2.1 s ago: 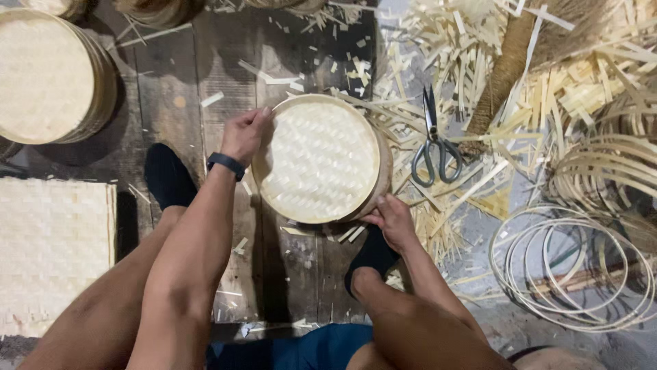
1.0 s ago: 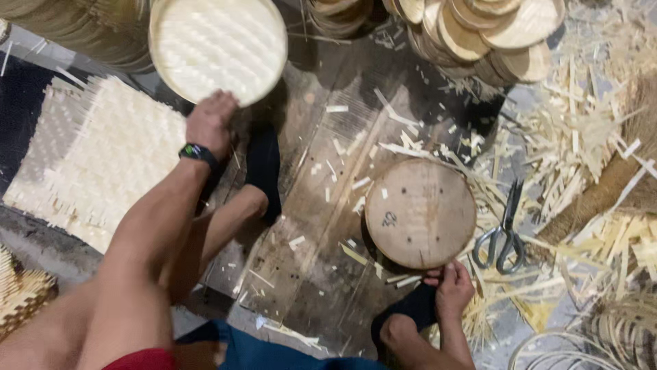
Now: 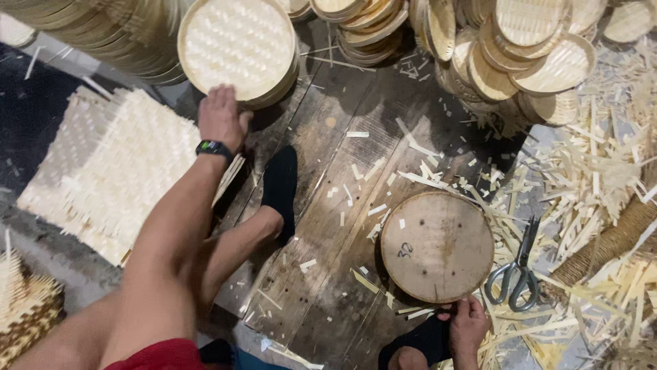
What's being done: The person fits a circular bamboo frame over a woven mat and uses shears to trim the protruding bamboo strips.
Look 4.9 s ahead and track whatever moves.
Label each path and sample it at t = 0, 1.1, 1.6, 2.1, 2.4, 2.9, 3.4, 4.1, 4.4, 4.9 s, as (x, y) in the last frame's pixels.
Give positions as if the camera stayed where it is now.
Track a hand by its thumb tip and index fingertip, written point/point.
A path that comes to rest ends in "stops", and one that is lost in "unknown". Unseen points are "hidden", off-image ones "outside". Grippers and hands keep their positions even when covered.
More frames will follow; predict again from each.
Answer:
woven bamboo mat: (139, 175) (136, 158) (345, 192) (443, 245) (428, 232) (414, 221) stops
thin bamboo hoop: hidden hidden hidden hidden hidden hidden outside (590, 363) (503, 279) (474, 281)
left hand: (251, 114)/(229, 84) (202, 187)/(190, 171) (345, 250)/(361, 246) (389, 239)/(386, 226) (375, 212)/(366, 206) (383, 215)/(372, 195) (517, 344)/(536, 340) (493, 220)/(495, 217) (430, 204)/(429, 224) (417, 198)/(419, 218)
right hand: (464, 294)/(457, 292) (465, 286)/(459, 282) (482, 295)/(468, 288) (478, 283)/(485, 277) (468, 274)/(472, 270) (515, 307)/(508, 297) outside outside (643, 297)/(597, 312) (590, 276)/(550, 274)

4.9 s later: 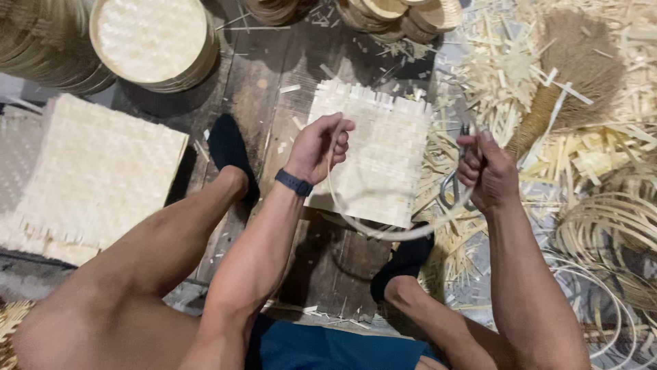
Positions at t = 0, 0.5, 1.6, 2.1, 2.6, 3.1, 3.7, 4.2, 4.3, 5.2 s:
thin bamboo hoop: (402, 170) (383, 166) (374, 169) (361, 144) (354, 159) (357, 153) (354, 161) stops
left hand: (337, 114)/(343, 131) (373, 157)/(370, 166) (326, 103)/(329, 123) (298, 116)/(301, 128) (305, 143)/(302, 136) (310, 142)/(304, 135) (307, 148)/(302, 145) (313, 143)/(308, 135) (338, 124)/(337, 110) (370, 103)/(368, 105)
right hand: (485, 132)/(460, 145) (489, 126)/(460, 133) (457, 141)/(436, 159) (439, 145)/(425, 140) (407, 166)/(412, 160) (407, 160)/(412, 156) (404, 166)/(409, 164) (380, 172)/(392, 154) (340, 191)/(360, 159) (361, 151)/(375, 147)

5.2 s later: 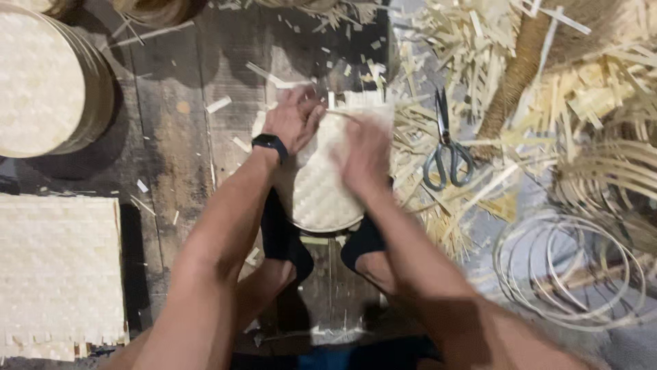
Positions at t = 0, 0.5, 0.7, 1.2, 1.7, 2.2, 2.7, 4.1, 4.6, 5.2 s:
thin bamboo hoop: (328, 171) (327, 178) (329, 172) (321, 160) (321, 160) (324, 168) (322, 170) (324, 165) (324, 164) (329, 169)
gray-handled metal shears: (446, 143) (446, 143) (446, 143) (446, 143) (446, 143) (446, 143) (446, 143) (421, 190) (403, 173) (390, 155)
left hand: (325, 107)/(324, 104) (320, 112)/(313, 119) (296, 115)/(290, 123) (244, 120)/(244, 126) (253, 156)/(250, 156) (214, 153)/(241, 153) (321, 181)/(278, 164) (354, 193)/(354, 158) (351, 195)/(358, 161) (348, 201)/(365, 171)
right hand: (328, 164)/(345, 151) (356, 118)/(357, 133) (370, 120)/(367, 136) (427, 108)/(429, 117) (405, 199)/(406, 189) (413, 165)/(396, 163) (344, 176)/(350, 141) (418, 214)/(430, 212) (408, 187)/(419, 180) (404, 172)/(420, 167)

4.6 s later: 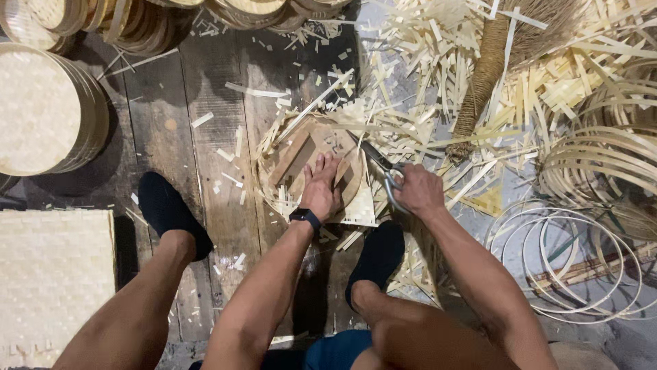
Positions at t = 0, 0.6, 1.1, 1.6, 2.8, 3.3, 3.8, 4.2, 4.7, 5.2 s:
round wooden mold: (312, 168) (318, 171) (319, 171) (317, 172) (313, 179) (315, 181) (312, 181) (317, 178) (315, 176) (310, 177)
woven bamboo mat: (312, 168) (317, 172) (318, 172) (316, 173) (311, 180) (313, 182) (311, 182) (315, 179) (313, 177) (309, 178)
thin bamboo hoop: (312, 168) (317, 171) (319, 171) (316, 172) (312, 180) (314, 182) (311, 181) (316, 178) (314, 177) (310, 178)
gray-handled metal shears: (386, 168) (372, 151) (369, 141) (371, 142) (381, 152) (380, 154) (382, 153) (385, 150) (389, 144) (396, 175)
left hand: (335, 192)/(337, 158) (331, 197)/(345, 167) (325, 199)/(346, 178) (339, 196)/(348, 195) (352, 190)/(316, 155) (348, 207)/(326, 161) (340, 206)/(337, 164) (335, 206)/(344, 174) (333, 207)/(346, 178) (340, 191)/(328, 155)
right hand: (390, 179)/(402, 173) (385, 166)/(401, 160) (389, 162)/(405, 157) (385, 158)/(399, 149) (386, 166)/(401, 152) (385, 165)/(399, 145) (392, 162)/(403, 149) (399, 162)/(409, 148) (401, 152)/(400, 146) (400, 187)/(415, 179)

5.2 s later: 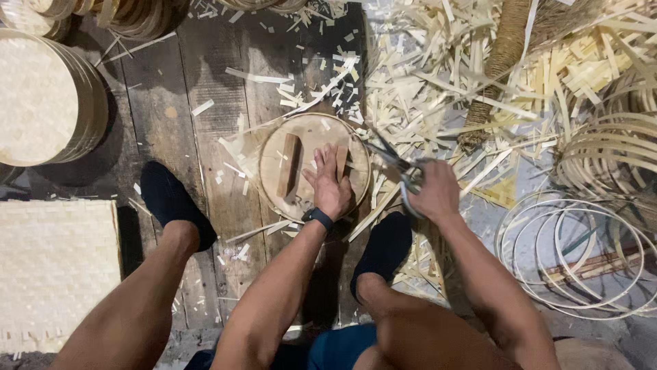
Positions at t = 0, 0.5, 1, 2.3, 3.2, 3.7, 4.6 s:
round wooden mold: (314, 169) (314, 169) (321, 174) (323, 175) (322, 178) (322, 179) (317, 186)
thin bamboo hoop: (314, 169) (314, 169) (321, 174) (323, 175) (322, 178) (322, 179) (318, 186)
gray-handled metal shears: (402, 166) (399, 143) (389, 146) (386, 144) (380, 141) (428, 131) (418, 138)
left hand: (344, 182)/(332, 145) (337, 191)/(340, 156) (344, 157)/(294, 155) (361, 170)/(314, 140) (353, 204)/(342, 151) (339, 139)/(334, 140) (285, 141)/(277, 148)
right hand: (407, 178)/(423, 171) (396, 156)/(417, 152) (403, 158)/(413, 148) (403, 154)/(413, 146) (398, 143)/(406, 140) (423, 158)/(450, 138) (368, 195)/(374, 196)

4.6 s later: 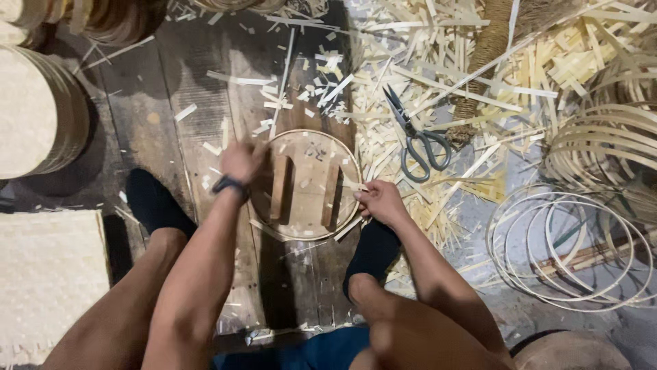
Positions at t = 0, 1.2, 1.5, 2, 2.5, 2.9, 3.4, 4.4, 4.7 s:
round wooden mold: (305, 185) (312, 165) (309, 164) (309, 156) (352, 184) (320, 151) (309, 161) stops
woven bamboo mat: hidden hidden hidden (297, 138) (251, 138) (246, 143) (298, 166) outside outside
thin bamboo hoop: (305, 185) (312, 165) (309, 164) (301, 146) (250, 138) (246, 143) (298, 166) outside outside
left hand: (270, 140)/(262, 147) (283, 204)/(285, 200) (278, 200)/(280, 198) (269, 163)/(275, 142) (195, 123)/(197, 108) (160, 113)/(177, 124) (257, 117)/(255, 110) (67, 161)/(46, 136) (65, 152)/(38, 124)
right hand: (356, 192)/(363, 193) (357, 186)/(358, 195) (353, 185)/(356, 189) (318, 162)/(314, 154) (388, 195)/(376, 169) (349, 173)/(349, 154) (363, 200)/(352, 206) (377, 183)/(370, 192) (385, 181)/(376, 189)

